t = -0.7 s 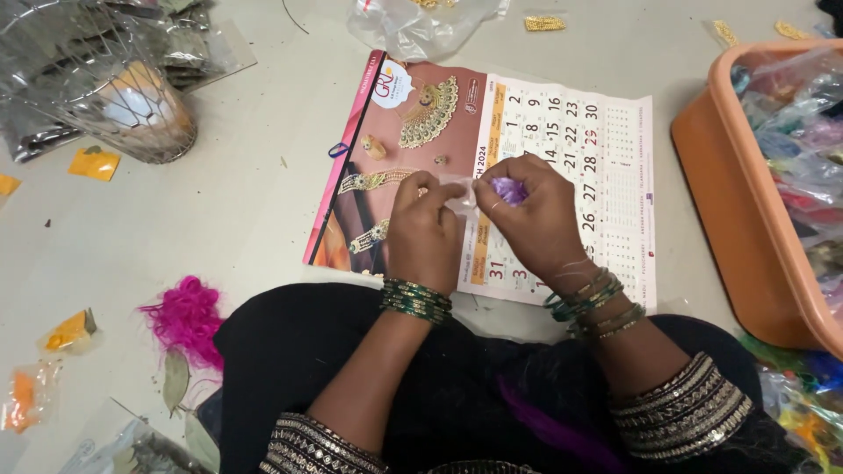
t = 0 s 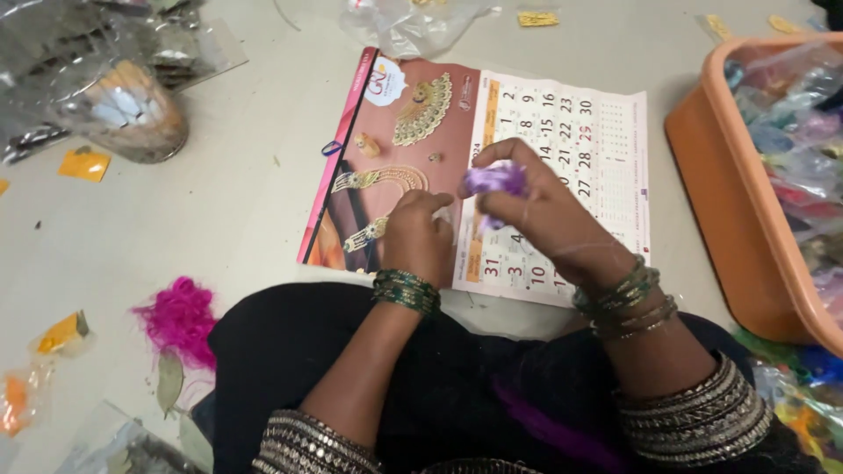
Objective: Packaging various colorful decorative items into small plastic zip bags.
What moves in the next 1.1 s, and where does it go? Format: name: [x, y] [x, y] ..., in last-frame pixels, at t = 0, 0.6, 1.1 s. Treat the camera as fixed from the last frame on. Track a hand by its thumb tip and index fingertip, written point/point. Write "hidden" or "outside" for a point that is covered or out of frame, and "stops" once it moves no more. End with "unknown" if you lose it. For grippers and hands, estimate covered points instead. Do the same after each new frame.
purple thread bundle: [495, 182] [473, 204] [470, 204]
right hand: [481, 202]/[474, 172] [460, 218]/[456, 211] [452, 212]/[459, 199]

